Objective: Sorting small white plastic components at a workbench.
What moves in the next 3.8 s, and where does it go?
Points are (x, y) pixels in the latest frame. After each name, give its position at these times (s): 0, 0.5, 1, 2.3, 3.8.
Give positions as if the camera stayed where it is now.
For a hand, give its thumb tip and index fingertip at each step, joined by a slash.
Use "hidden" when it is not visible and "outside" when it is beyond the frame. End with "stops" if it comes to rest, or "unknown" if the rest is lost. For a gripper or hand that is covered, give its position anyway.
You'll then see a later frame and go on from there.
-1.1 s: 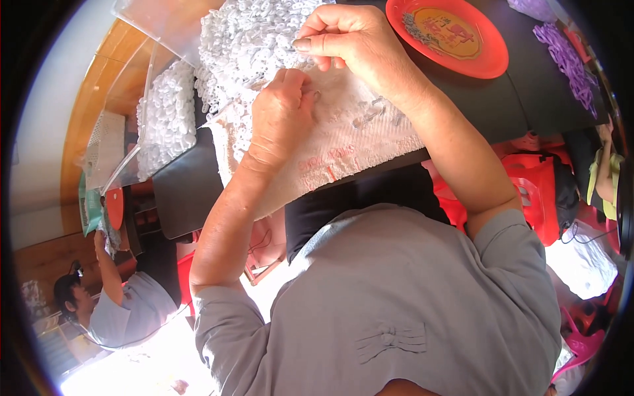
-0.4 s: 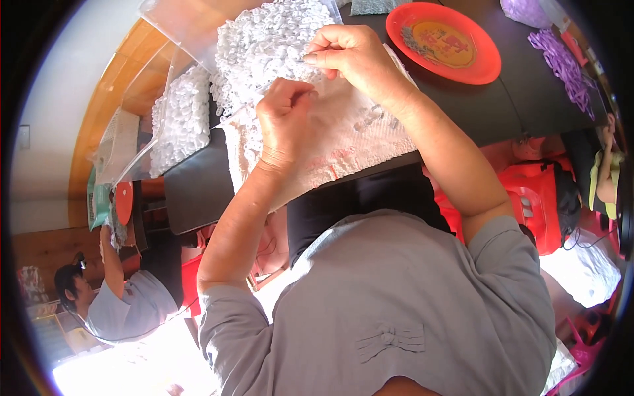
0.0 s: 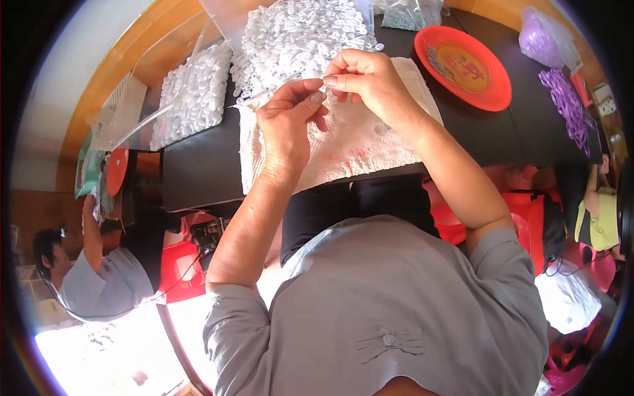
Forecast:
small white plastic component: (324, 87) (301, 91) (300, 101) (301, 114) (303, 121)
left hand: (319, 93)/(319, 85) (302, 98)/(295, 90) (295, 109)/(299, 108) (292, 118)/(297, 119) (298, 123)/(301, 124)
right hand: (329, 79)/(330, 81) (310, 88)/(308, 88) (306, 97)/(305, 93) (309, 109)/(308, 109) (315, 119)/(313, 120)

